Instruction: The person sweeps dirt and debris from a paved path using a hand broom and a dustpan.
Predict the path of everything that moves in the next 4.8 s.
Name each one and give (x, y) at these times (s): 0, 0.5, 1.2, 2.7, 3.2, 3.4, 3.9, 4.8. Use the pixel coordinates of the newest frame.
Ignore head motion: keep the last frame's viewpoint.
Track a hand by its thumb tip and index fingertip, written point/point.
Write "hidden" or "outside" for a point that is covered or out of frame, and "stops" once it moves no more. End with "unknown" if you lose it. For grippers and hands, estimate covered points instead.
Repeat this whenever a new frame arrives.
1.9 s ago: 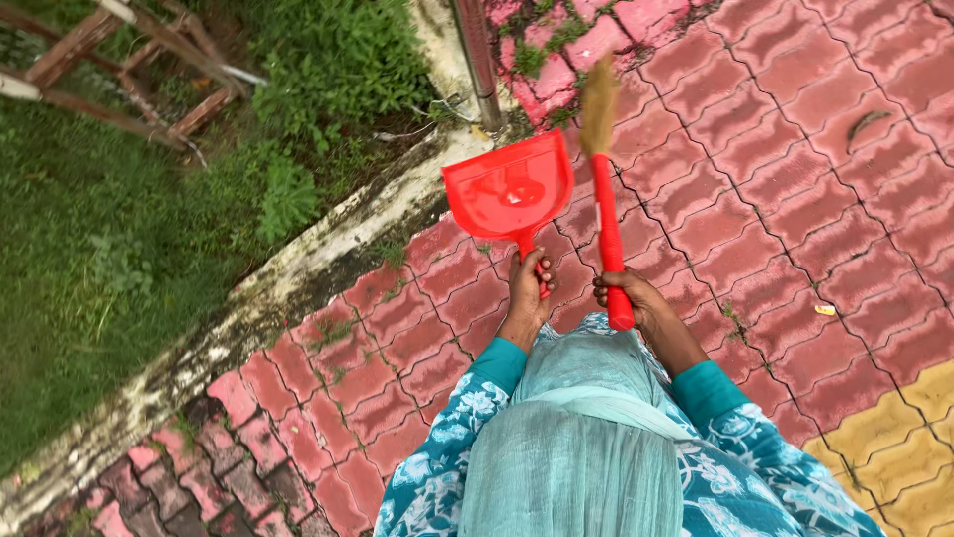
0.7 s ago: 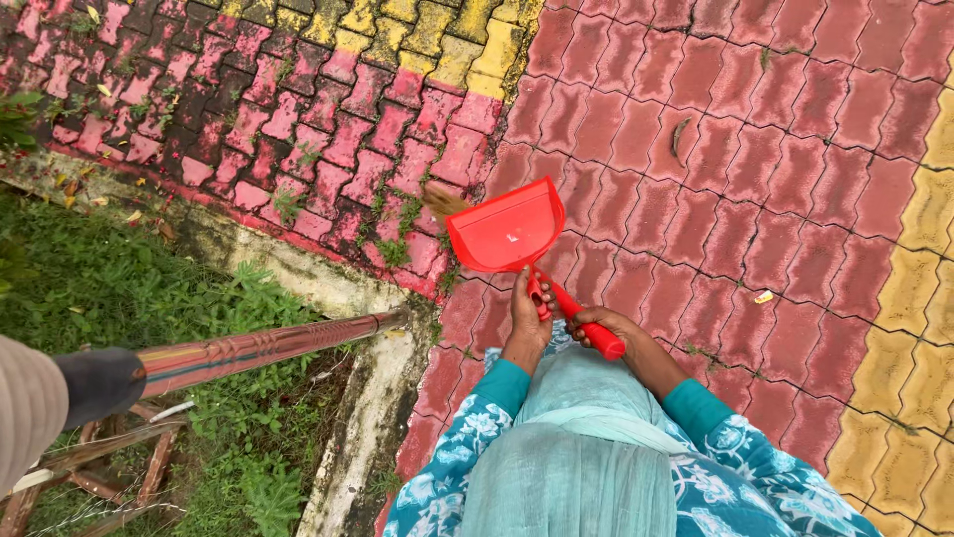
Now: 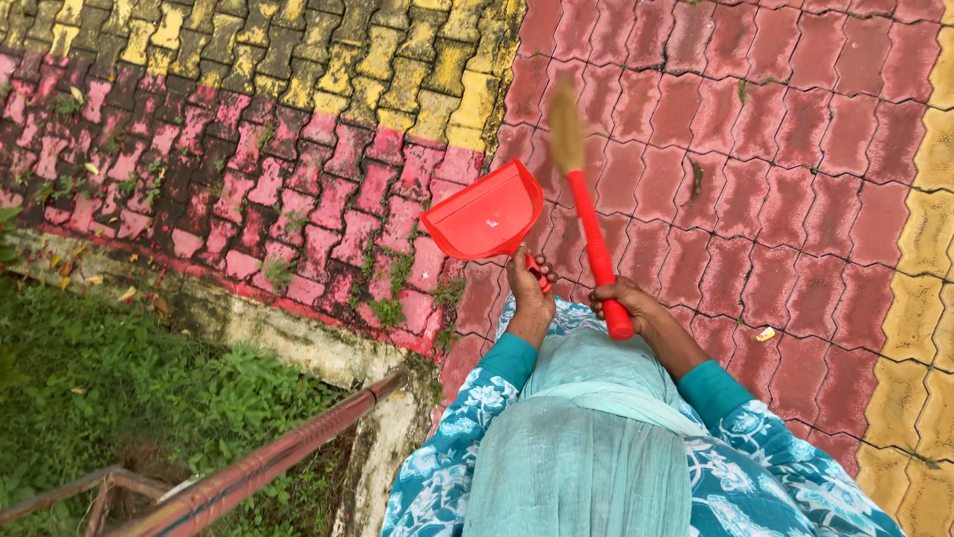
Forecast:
red plastic dustpan: (487, 218) (454, 128) (483, 18) outside outside outside outside outside
grass hand broom with red handle: (580, 191) (589, 142) (529, 65) outside outside outside outside outside
left hand: (521, 246)/(526, 254) (494, 159)/(495, 167) (524, 40)/(526, 51) outside outside outside outside outside
right hand: (599, 287)/(598, 286) (591, 201)/(585, 204) (587, 104)/(577, 111) outside outside outside outside outside

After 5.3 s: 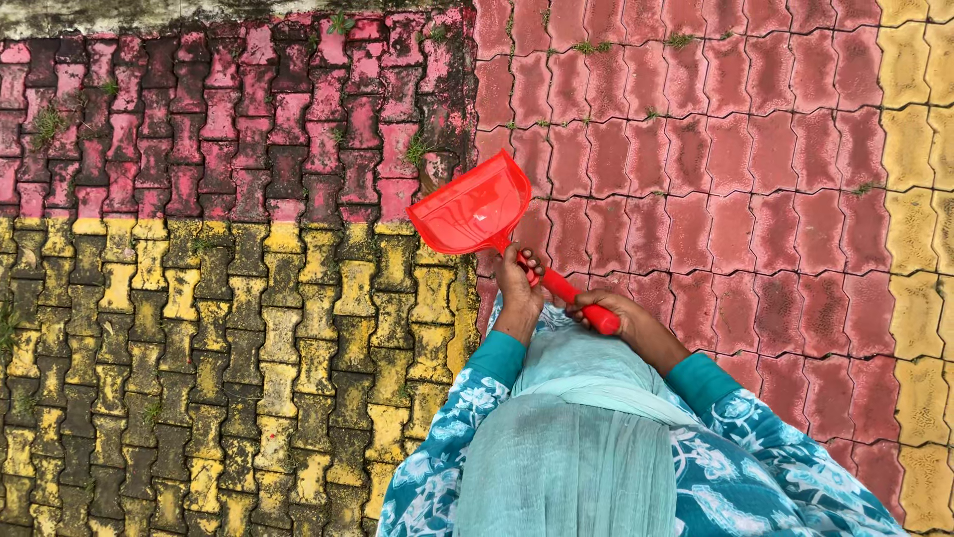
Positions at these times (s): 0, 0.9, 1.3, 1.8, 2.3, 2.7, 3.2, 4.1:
red plastic dustpan: (474, 210) (444, 29) (442, 4) outside outside outside outside outside
grass hand broom with red handle: (538, 273) (494, 89) (553, 9) outside outside outside outside outside
left hand: (516, 243)/(516, 248) (483, 61)/(483, 67) (479, 34)/(478, 40) outside outside outside outside outside
right hand: (573, 299)/(564, 302) (524, 136)/(521, 143) (558, 77)/(554, 88) outside/(574, 8) outside outside outside outside

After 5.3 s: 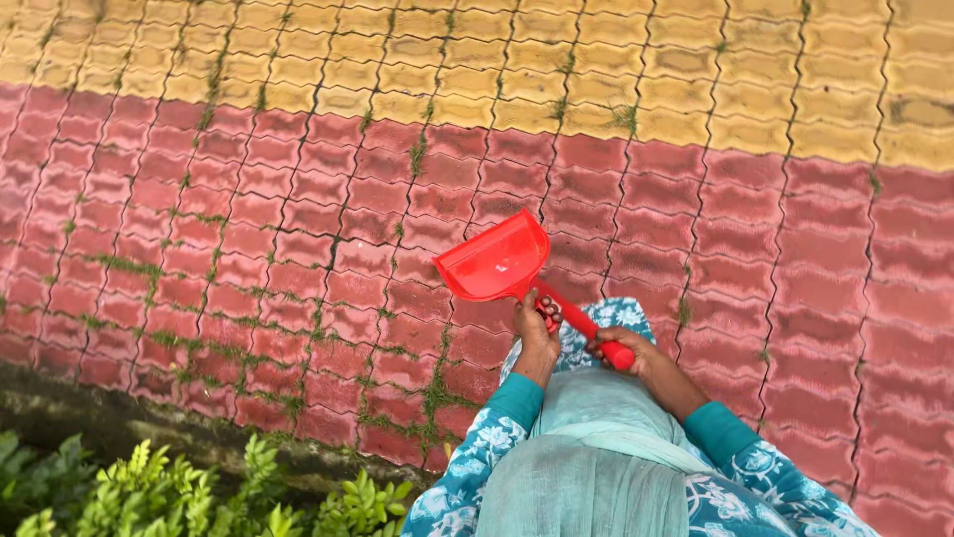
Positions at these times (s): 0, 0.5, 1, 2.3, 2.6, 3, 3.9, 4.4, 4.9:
red plastic dustpan: (496, 263) (550, 243) (617, 232) (806, 20) (812, 13) outside outside outside outside
grass hand broom with red handle: (541, 288) (761, 241) (753, 298) (863, 126) (865, 41) outside outside outside outside
left hand: (535, 290)/(534, 295) (573, 282)/(570, 287) (631, 271)/(632, 276) (809, 61)/(799, 68) (818, 52)/(816, 59) (939, 23)/(931, 31) outside outside outside
right hand: (590, 333)/(583, 342) (703, 324)/(701, 317) (719, 315)/(711, 314) (808, 136)/(804, 143) (849, 93)/(834, 100) outside outside outside outside

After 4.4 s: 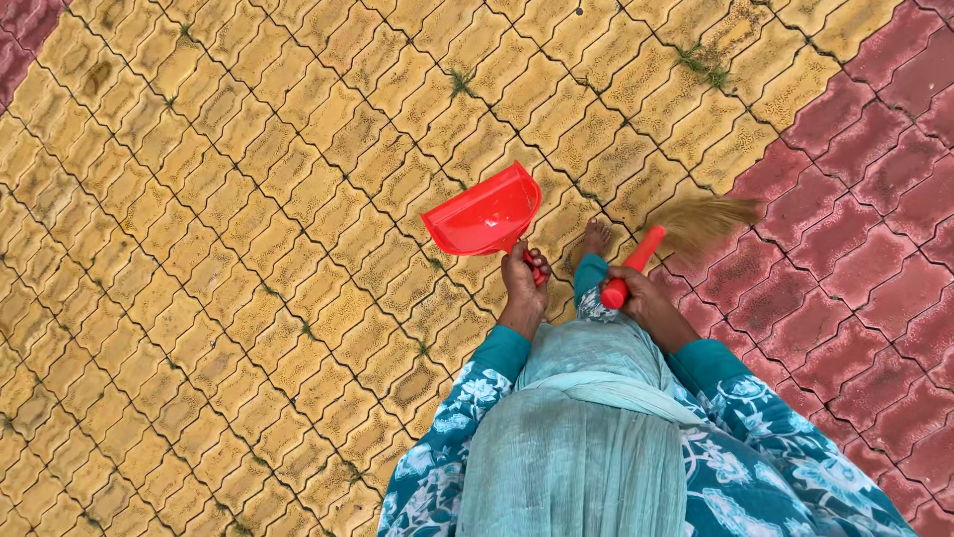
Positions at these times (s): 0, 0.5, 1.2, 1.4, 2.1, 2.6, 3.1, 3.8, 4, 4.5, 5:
red plastic dustpan: (486, 216) (528, 91) outside outside outside outside outside outside outside outside outside
grass hand broom with red handle: (656, 237) (586, 61) outside outside outside outside outside outside outside outside outside
left hand: (524, 241)/(524, 248) (570, 126)/(564, 134) outside outside outside outside outside outside outside outside outside
right hand: (601, 266)/(605, 266) (641, 160)/(634, 162) (575, 3)/(575, 12) outside outside outside outside outside outside outside outside

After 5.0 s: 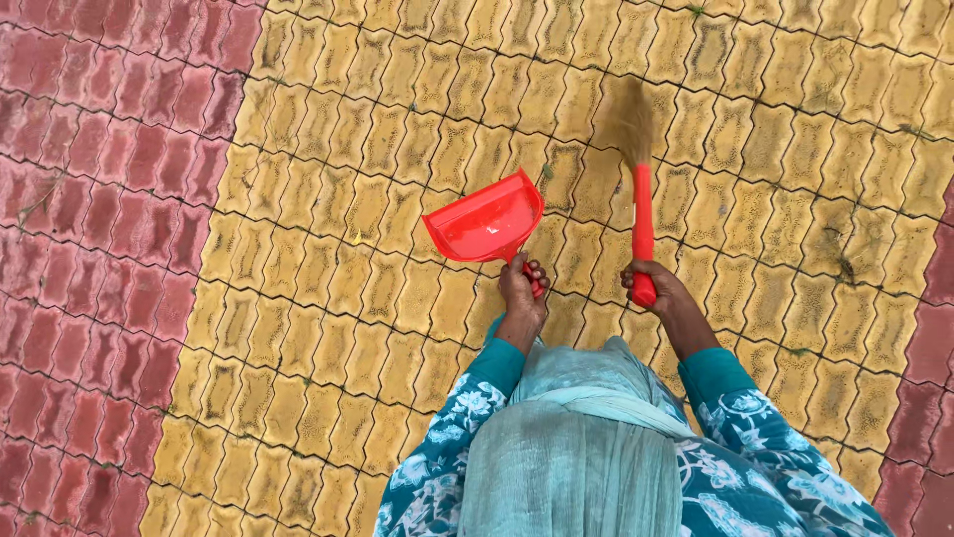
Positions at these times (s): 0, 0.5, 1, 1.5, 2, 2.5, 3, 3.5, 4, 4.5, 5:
red plastic dustpan: (487, 224) (457, 161) (445, 70) (468, 22) outside outside outside outside outside outside outside
grass hand broom with red handle: (642, 183) (500, 197) (545, 25) (589, 19) outside outside outside outside outside outside outside
left hand: (524, 254)/(520, 261) (495, 190)/(492, 199) (489, 95)/(485, 105) (505, 39)/(505, 52) outside outside outside outside outside outside outside
right hand: (624, 258)/(623, 258) (527, 243)/(529, 247) (559, 116)/(556, 121) (593, 67)/(589, 77) (494, 13)/(495, 22) outside outside outside outside outside outside

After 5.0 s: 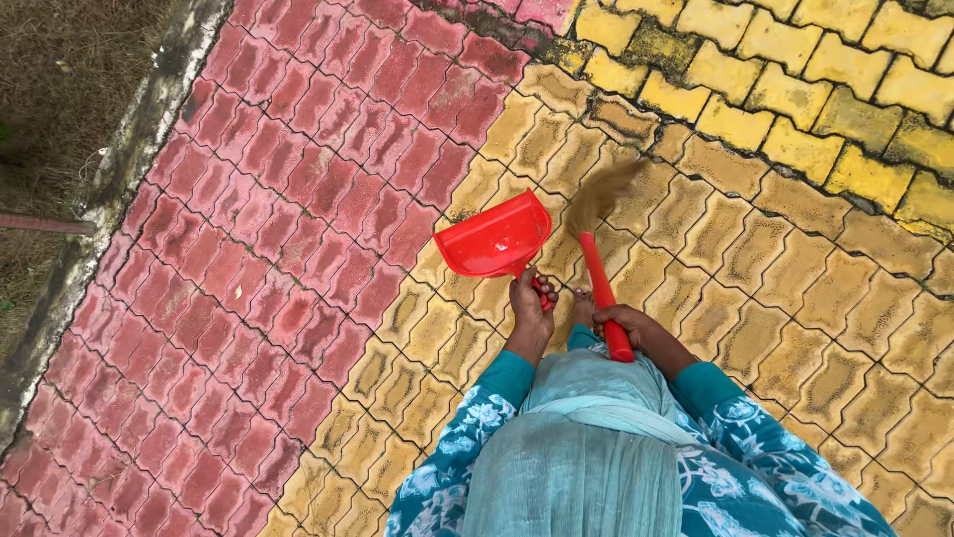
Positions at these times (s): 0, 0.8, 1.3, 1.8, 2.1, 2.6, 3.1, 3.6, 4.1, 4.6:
red plastic dustpan: (496, 240) (475, 160) (414, 137) (366, 143) (339, 110) (311, 87) (207, 97) (186, 115) (133, 95) (94, 85)
grass hand broom with red handle: (590, 248) (671, 173) (475, 143) (507, 63) (401, 109) outside (284, 76) (182, 8) (174, 23) (84, 7)
left hand: (533, 268)/(530, 275) (512, 190)/(508, 198) (456, 156)/(455, 164) (408, 145)/(410, 153) (382, 102)/(384, 111) (351, 76)/(352, 83) (247, 81)/(253, 88) (214, 95)/(221, 98) (157, 71)/(161, 72) (121, 60)/(128, 63)
right hand: (593, 310)/(594, 309) (623, 203)/(629, 205) (524, 190)/(524, 185) (481, 107)/(486, 112) (445, 129)/(451, 134) (397, 14)/(404, 19) (324, 90)/(332, 93) (243, 24)/(253, 31) (193, 43)/(202, 48) (134, 15)/(146, 22)

